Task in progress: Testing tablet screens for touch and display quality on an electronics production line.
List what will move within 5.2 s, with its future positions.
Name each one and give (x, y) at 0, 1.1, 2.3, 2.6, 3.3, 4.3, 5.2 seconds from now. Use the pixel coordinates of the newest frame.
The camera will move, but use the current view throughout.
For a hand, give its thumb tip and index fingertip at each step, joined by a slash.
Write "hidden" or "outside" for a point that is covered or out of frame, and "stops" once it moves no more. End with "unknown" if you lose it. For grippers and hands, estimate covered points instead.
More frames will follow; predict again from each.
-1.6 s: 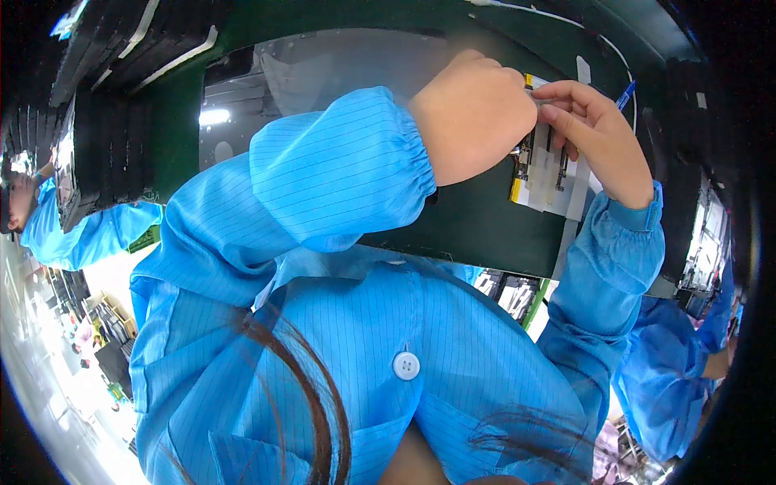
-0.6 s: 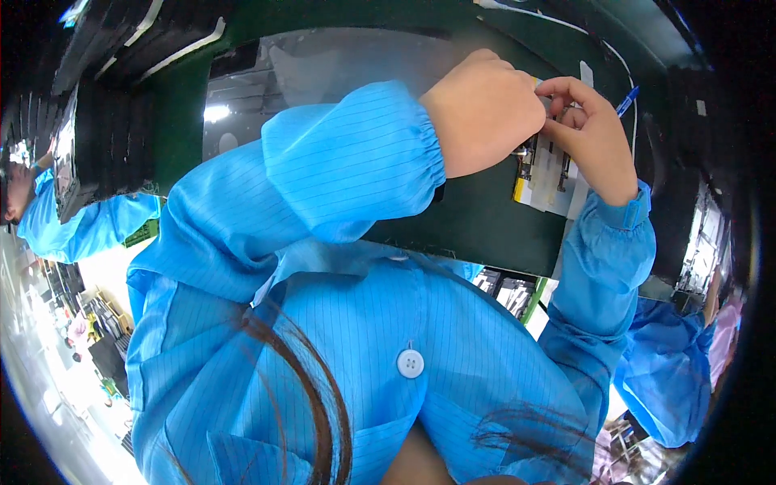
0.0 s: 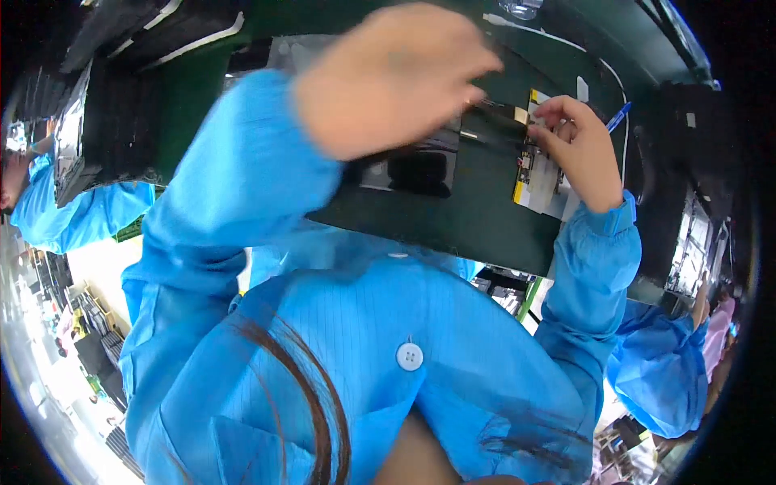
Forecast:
tablet screen panel with flex cables: (370, 164) (346, 106) (370, 81) (366, 82) (362, 74) (361, 69) (342, 86)
clear protective film: (370, 164) (346, 106) (370, 81) (366, 82) (362, 74) (361, 69) (342, 86)
left hand: (470, 92)/(492, 60) (218, 114)/(232, 93) (252, 14)/(296, 20) (253, 12)/(290, 9) (253, 4)/(308, 12) (255, 3)/(317, 15) (259, 2)/(302, 13)
right hand: (535, 134)/(541, 115) (586, 157)/(576, 116) (571, 153)/(574, 116) (475, 143)/(489, 105) (335, 196)/(344, 174) unknown

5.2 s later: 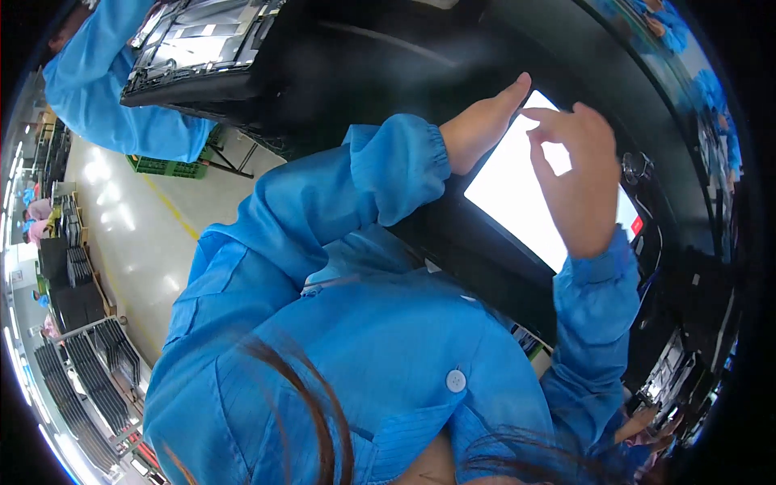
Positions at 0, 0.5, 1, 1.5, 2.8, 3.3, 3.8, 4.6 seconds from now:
tablet screen panel with flex cables: (533, 188) (549, 189) (553, 188) (557, 193) (570, 201) (560, 195) (562, 198) (557, 191)
clear protective film: (533, 188) (549, 189) (589, 227) (590, 244) (617, 251) (629, 274) (607, 253) (561, 227)
left hand: (533, 87)/(517, 97) (523, 140)/(530, 121) (529, 66)/(554, 111) (525, 66)/(553, 108) (565, 154)/(548, 113) (545, 155)/(539, 109) (548, 116)/(538, 117) (521, 74)/(531, 111)
right hand: (539, 137)/(534, 123) (555, 272)/(571, 211) (618, 222)/(620, 186) (690, 235)/(660, 221) (683, 271)/(652, 262) (709, 301)/(695, 305) (691, 293)/(673, 285) (538, 299)/(538, 282)

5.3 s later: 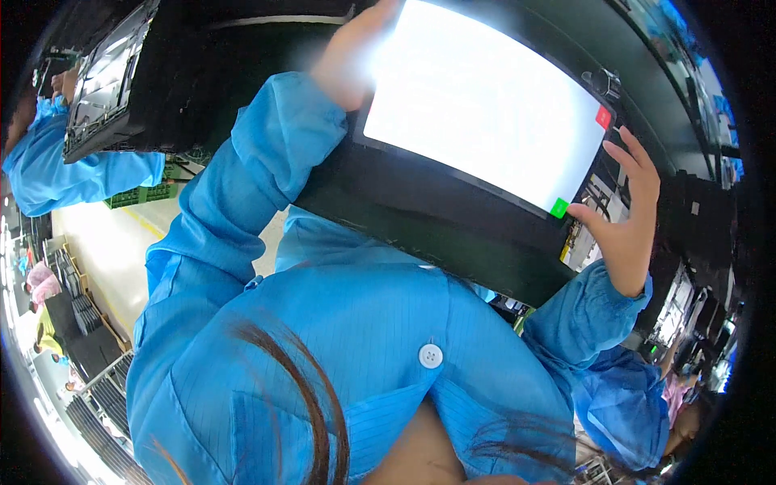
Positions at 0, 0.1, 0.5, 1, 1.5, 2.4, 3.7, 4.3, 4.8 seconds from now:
tablet screen panel with flex cables: (487, 107) (485, 103) (479, 102) (484, 107) (485, 110) (457, 104) (490, 111) (485, 110) (480, 108)
clear protective film: (487, 107) (485, 103) (479, 102) (484, 107) (485, 110) (457, 104) (490, 111) (485, 110) (480, 108)
left hand: outside/(450, 19) outside/(446, 16) outside/(448, 9) outside/(440, 16) outside/(429, 14) outside/(410, 8) outside/(435, 12) outside/(426, 18) outside/(427, 15)
right hand: (581, 202)/(610, 150) (572, 202)/(602, 144) (531, 204)/(537, 198) (585, 181)/(580, 179) (593, 156)/(598, 131) (590, 176)/(587, 172) (659, 240)/(664, 226) (635, 188)/(637, 166) (591, 175)/(609, 167)

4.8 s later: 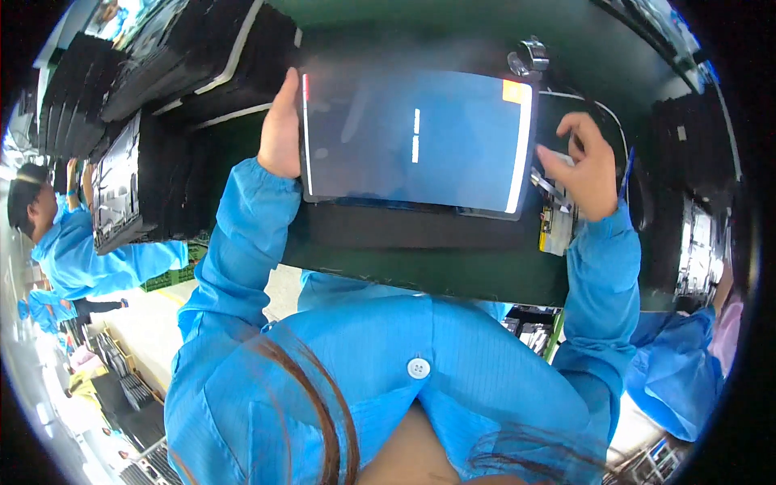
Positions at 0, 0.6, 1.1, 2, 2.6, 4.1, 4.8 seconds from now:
right hand: (547, 154)/(563, 138) (541, 157)/(533, 154) (547, 155)/(544, 147) (622, 176)/(635, 152) (558, 165)/(550, 145) (538, 103)/(541, 92) (541, 150)/(534, 140)

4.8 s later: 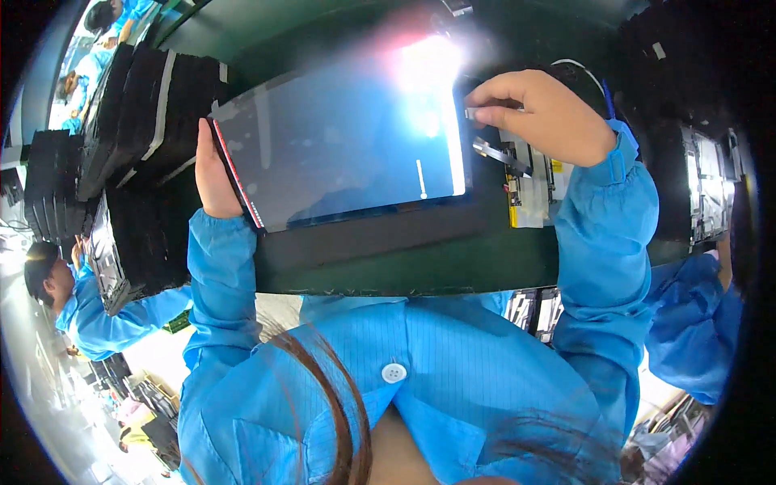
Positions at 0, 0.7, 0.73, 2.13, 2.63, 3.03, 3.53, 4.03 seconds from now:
left hand: (208, 120)/(252, 101) (211, 118)/(254, 101) (212, 117)/(255, 100) (222, 110)/(258, 98) stops
right hand: (485, 114)/(477, 104) (481, 124)/(481, 116) (482, 124)/(482, 116) (473, 147)/(496, 24) (551, 131)/(548, 128) (560, 111)/(562, 110) (557, 109)/(560, 107) (519, 172)/(538, 151)

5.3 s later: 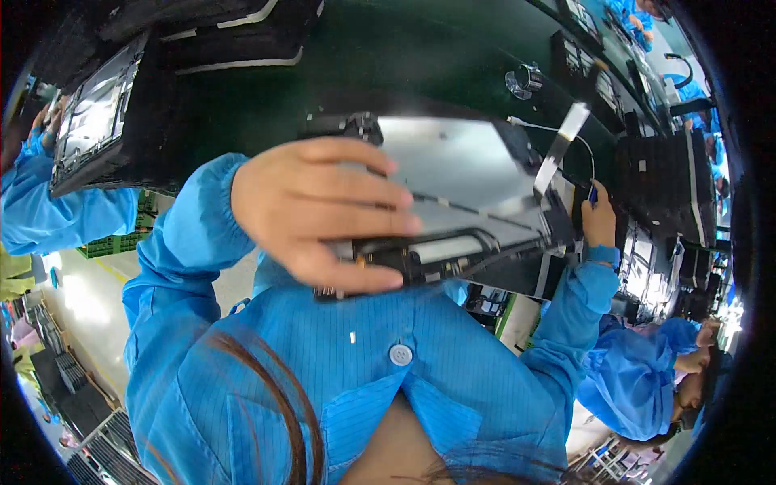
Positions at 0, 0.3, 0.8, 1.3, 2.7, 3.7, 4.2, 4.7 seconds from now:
tablet screen panel with flex cables: (436, 200) (413, 164) (403, 145) (402, 148) outside hidden hidden hidden
blue marker pen: (593, 194) (631, 184) (558, 197) (547, 194) (586, 196) stops
tablet screen panel with flex cables: (99, 109) (99, 109) (99, 109) (99, 109) (99, 109) (99, 109) (131, 92) (88, 108)
left hand: (366, 255)/(391, 275) (353, 204)/(383, 232) (288, 127)/(309, 91) (312, 131)/(310, 129) outside (171, 225)/(158, 184) (70, 129)/(71, 140) (40, 175)/(43, 160)
right hand: (589, 200)/(596, 181) (627, 197)/(619, 171) (512, 172)/(514, 179) (496, 176)/(513, 188) (541, 118)/(562, 87) (535, 99)/(548, 73) (154, 107)/(190, 97) (96, 134)/(116, 143)

